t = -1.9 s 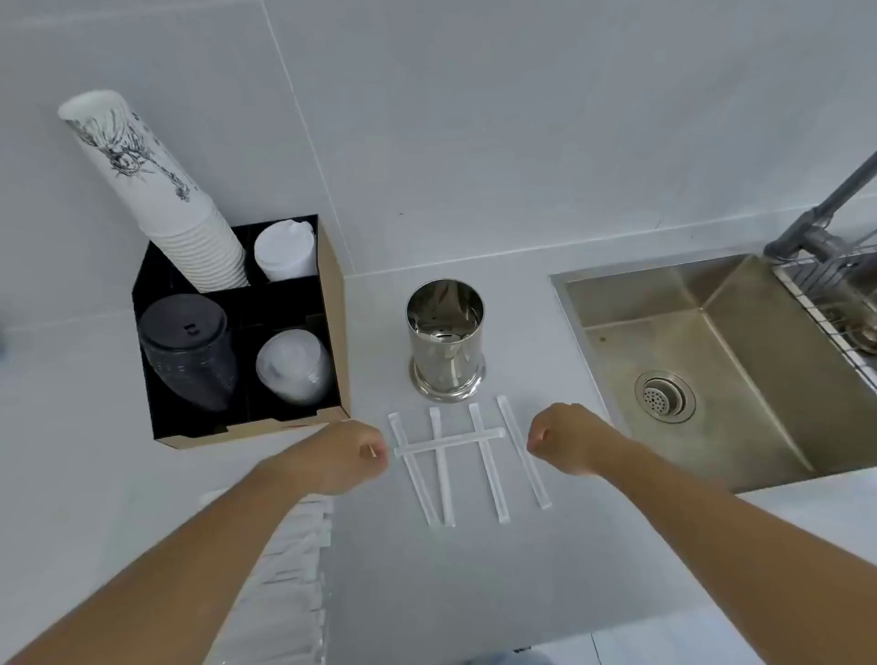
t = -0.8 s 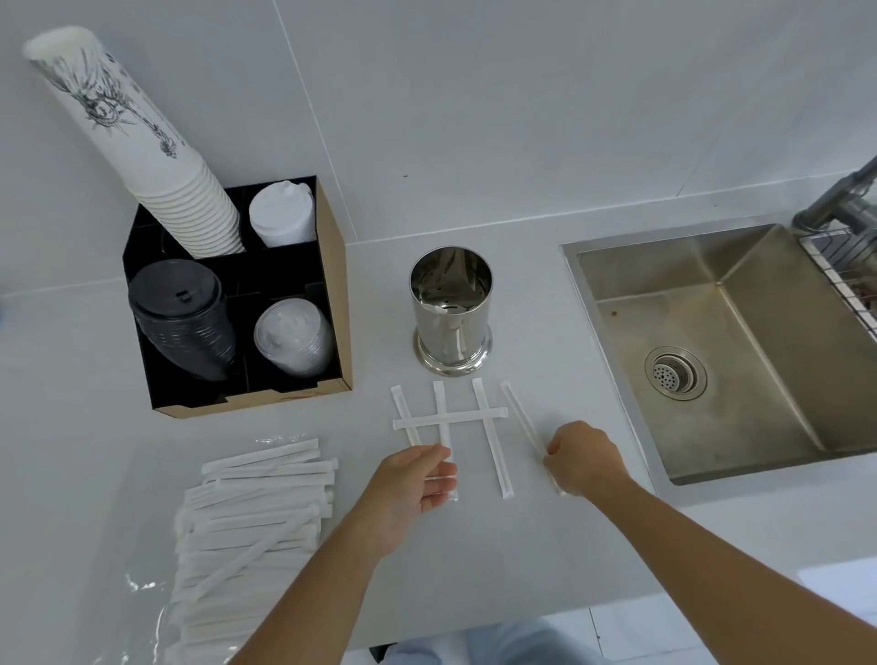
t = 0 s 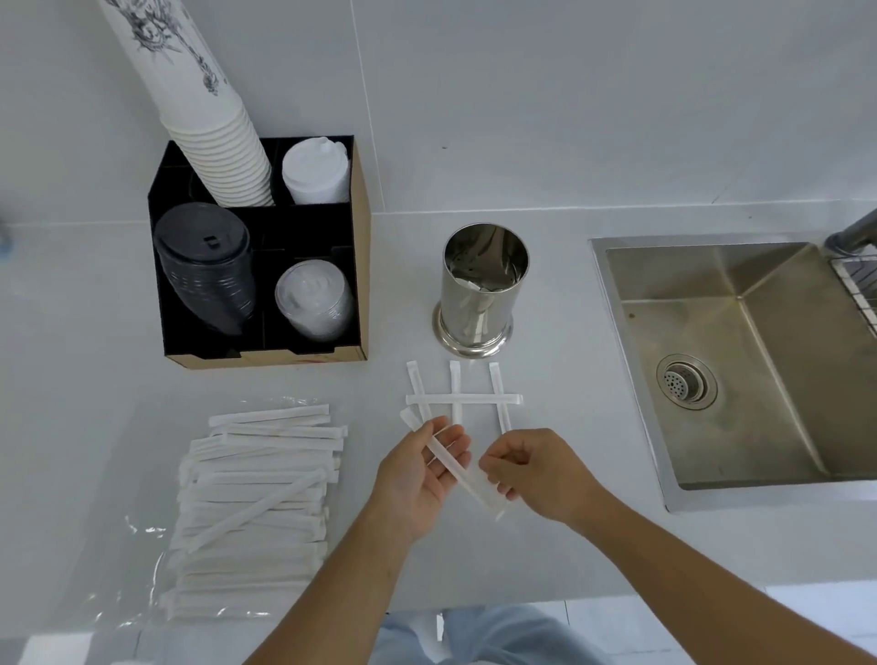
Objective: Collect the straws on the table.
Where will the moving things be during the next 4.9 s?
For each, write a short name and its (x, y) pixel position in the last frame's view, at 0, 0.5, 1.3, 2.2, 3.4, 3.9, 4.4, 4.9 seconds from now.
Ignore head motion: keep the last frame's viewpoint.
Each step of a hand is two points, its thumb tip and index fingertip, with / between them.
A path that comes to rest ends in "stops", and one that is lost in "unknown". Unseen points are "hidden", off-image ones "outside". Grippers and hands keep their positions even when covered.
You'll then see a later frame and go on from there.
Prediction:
white paper-wrapped straw: (452, 463) (412, 472) (404, 462) (421, 467) (415, 466) (395, 462) (382, 466) (385, 460)
white paper-wrapped straw: (465, 399) (445, 398) (448, 388) (423, 464) hidden hidden hidden hidden
white paper-wrapped straw: (503, 414) (503, 414) (503, 414) (503, 422) (418, 461) hidden hidden hidden
white paper-wrapped straw: (456, 410) (456, 410) (456, 410) (456, 410) (456, 410) (456, 410) (446, 395) (440, 420)
left hand: (440, 426)/(453, 428) (403, 431)/(415, 432) (392, 424)/(406, 422) (396, 424)/(418, 420) (365, 412)/(419, 415) (358, 413)/(395, 418) (345, 412)/(383, 421) (345, 404)/(387, 415)
right hand: (484, 467)/(487, 476) (476, 395)/(476, 393) (476, 391)/(469, 396) (506, 434)/(506, 435) (429, 466)/(424, 468) (472, 425)/(468, 433) (461, 429)/(459, 423) (451, 429)/(439, 425)

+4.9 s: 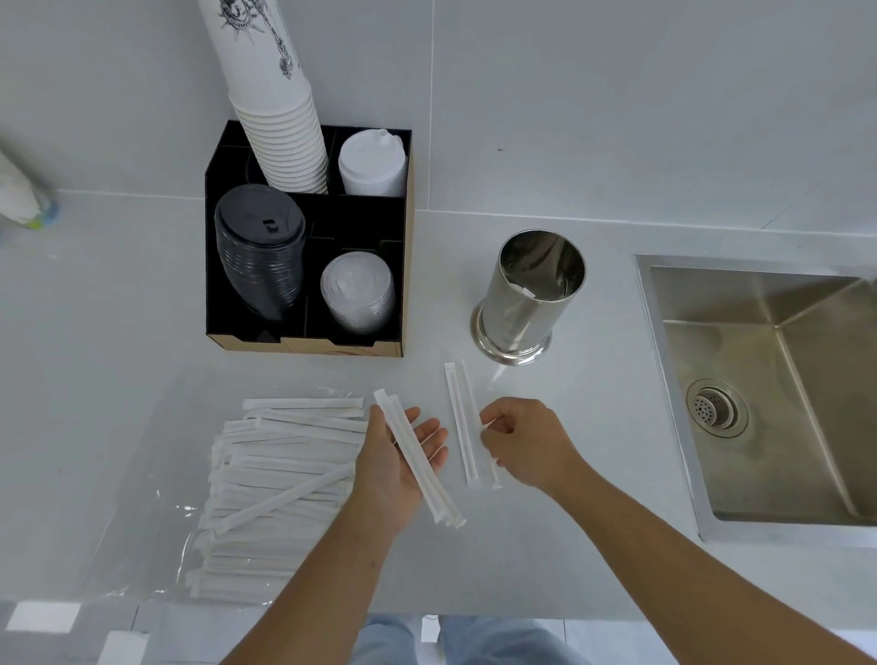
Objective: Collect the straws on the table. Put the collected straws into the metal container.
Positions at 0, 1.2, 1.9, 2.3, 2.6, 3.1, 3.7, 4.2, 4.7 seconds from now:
white paper-wrapped straw: (480, 425) (406, 463) hidden hidden hidden hidden hidden hidden hidden
white paper-wrapped straw: (460, 424) (460, 423) (445, 400) (424, 443) hidden hidden hidden hidden hidden
small bunch of wrapped straws: hidden hidden hidden (420, 444) (426, 434) (454, 426) (493, 425) (526, 435) (526, 437)
left hand: (384, 399)/(423, 414) (368, 408)/(408, 415) (368, 399)/(414, 406) (397, 384)/(430, 394) (415, 381)/(427, 394) (415, 365)/(429, 383) (448, 372)/(473, 382) (508, 449)/(511, 447) (512, 455)/(492, 460)
right hand: (490, 435)/(478, 429) (469, 445)/(477, 446) (468, 443)/(464, 442) (449, 456)/(444, 457) (493, 440)/(480, 455) (494, 454)/(479, 445) (531, 438)/(519, 429) (556, 422)/(550, 413) (543, 434)/(543, 429)

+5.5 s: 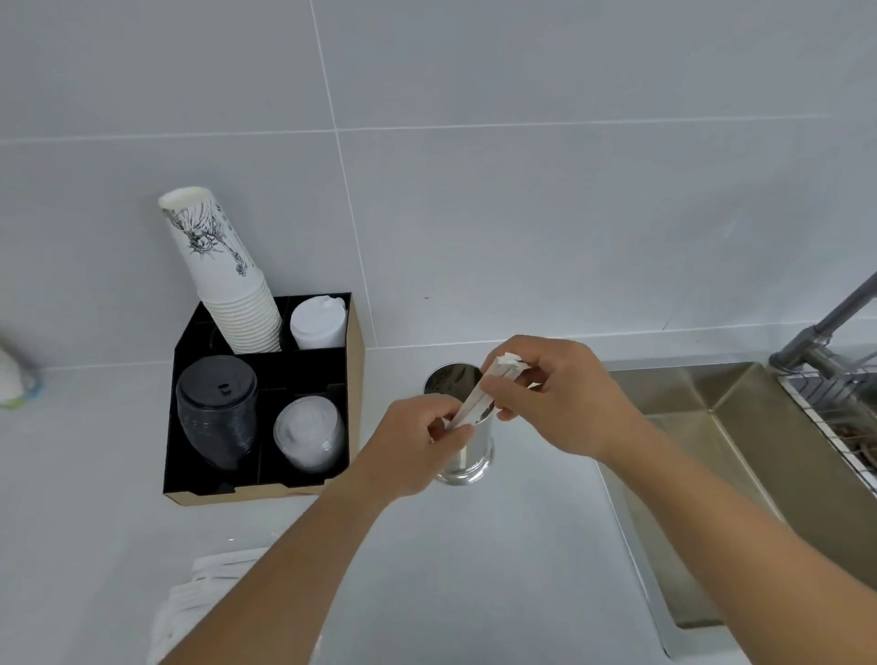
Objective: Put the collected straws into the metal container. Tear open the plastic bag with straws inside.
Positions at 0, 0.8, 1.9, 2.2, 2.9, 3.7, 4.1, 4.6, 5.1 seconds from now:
clear plastic bag of straws: (199, 603) (199, 603) (199, 603) (199, 603) (199, 603) outside (380, 655) (486, 636) (496, 630)
left hand: (470, 424)/(469, 435) (478, 408)/(482, 413) (330, 487)/(336, 492) (172, 631)/(181, 639) (55, 656)/(54, 656) (132, 653)/outside (260, 635)/(256, 661) (364, 636)/(351, 619) (389, 552)/(401, 515)
right hand: (488, 378)/(485, 382) (501, 391)/(493, 396) (452, 432)/(438, 435) (390, 502)/(383, 504) (311, 621)/(322, 609) (362, 637)/(367, 641) (482, 626)/(486, 620) (578, 588)/(585, 570) outside/(389, 633)

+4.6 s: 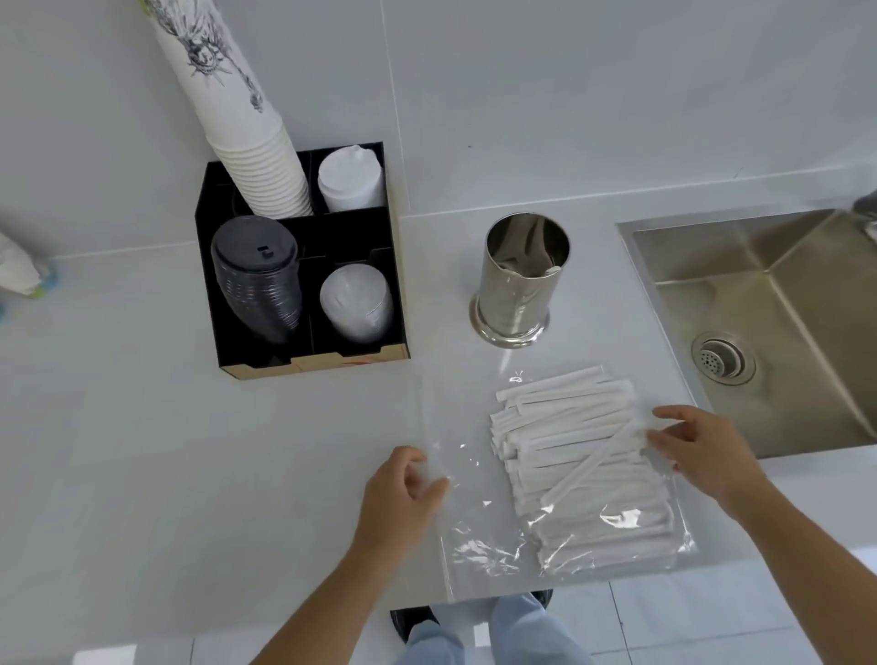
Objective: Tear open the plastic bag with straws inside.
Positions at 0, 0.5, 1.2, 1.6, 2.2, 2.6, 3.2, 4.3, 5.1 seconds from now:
left hand: (444, 481)/(429, 469) (456, 412)/(462, 380) (443, 401)/(445, 368) (433, 391)/(436, 381) (430, 387)/(440, 385) (432, 388)/(441, 392) (447, 394)/(443, 391) (412, 429)/(432, 421) (407, 456)/(378, 412)
right hand: (646, 434)/(651, 419) (469, 509)/(466, 478) (449, 547)/(463, 492) (455, 559)/(467, 501) (444, 512)/(449, 469) (442, 512)/(449, 468) (448, 511)/(454, 466) (480, 484)/(472, 451) (491, 462)/(490, 426)

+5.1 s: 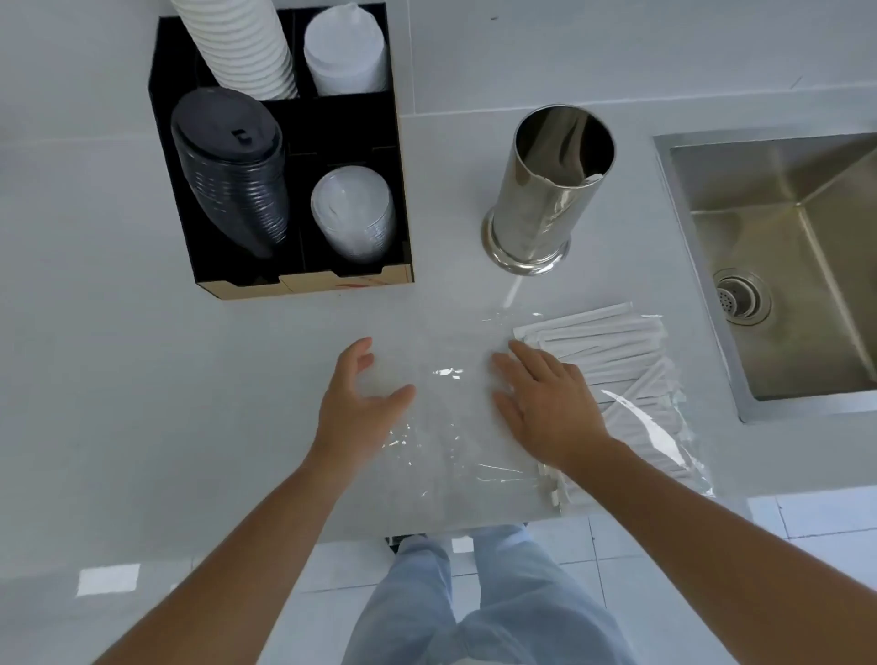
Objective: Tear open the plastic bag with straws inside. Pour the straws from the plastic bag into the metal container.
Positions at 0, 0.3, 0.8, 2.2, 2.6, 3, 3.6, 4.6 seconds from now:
clear plastic bag of straws: (582, 407) (576, 412) (575, 415) (578, 377) (575, 324) (597, 220) (704, 95) outside
left hand: (411, 386)/(379, 338) (416, 443)/(384, 405) (468, 502)/(454, 487) (464, 404)/(477, 404) (464, 344)/(474, 357) (435, 252)/(449, 263) (464, 148)/(533, 106) (568, 126)/(611, 81)
right hand: (500, 394)/(500, 357) (549, 326)/(536, 297) (555, 303)/(561, 310) (635, 282)/(659, 292) (705, 203)/(713, 216) outside unknown

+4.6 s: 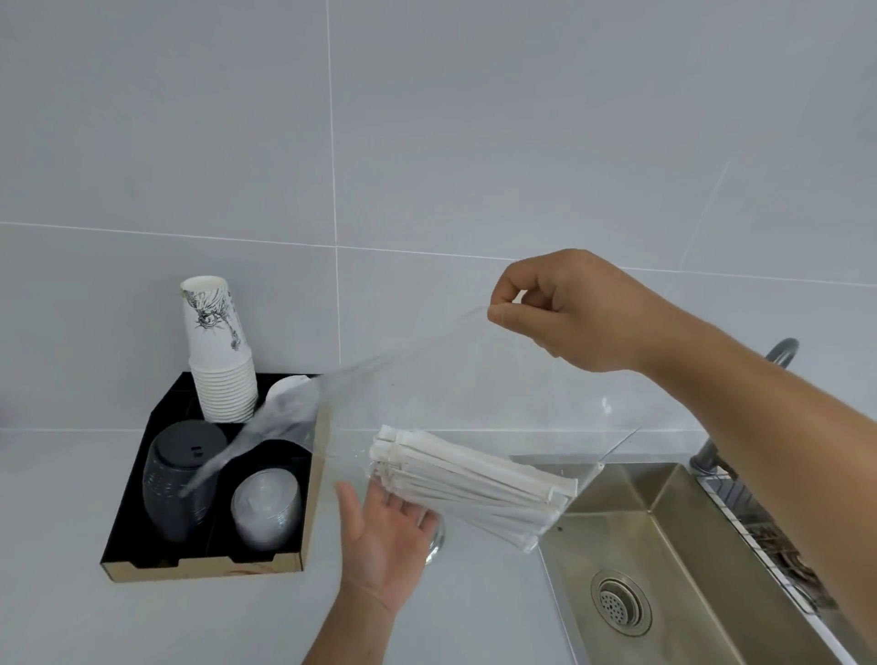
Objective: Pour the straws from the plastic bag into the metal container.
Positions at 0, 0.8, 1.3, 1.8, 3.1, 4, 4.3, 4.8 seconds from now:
clear plastic bag of straws: (459, 441) (498, 456) (531, 447) (571, 426) (547, 419) (503, 401) (481, 379) (451, 362)
left hand: (355, 478)/(403, 447) (443, 444)/(476, 433) (464, 430)/(494, 422) (395, 403)/(409, 434) (492, 447)/(527, 443) (468, 449)/(488, 446) (467, 449)/(488, 444) (485, 450)/(501, 447)
right hand: (492, 303)/(505, 323) (611, 317)/(617, 286) (593, 392)/(590, 404) (623, 363)/(624, 379) (585, 342)/(581, 368) (510, 312)/(510, 337) (483, 306)/(485, 328) (460, 296)/(469, 316)

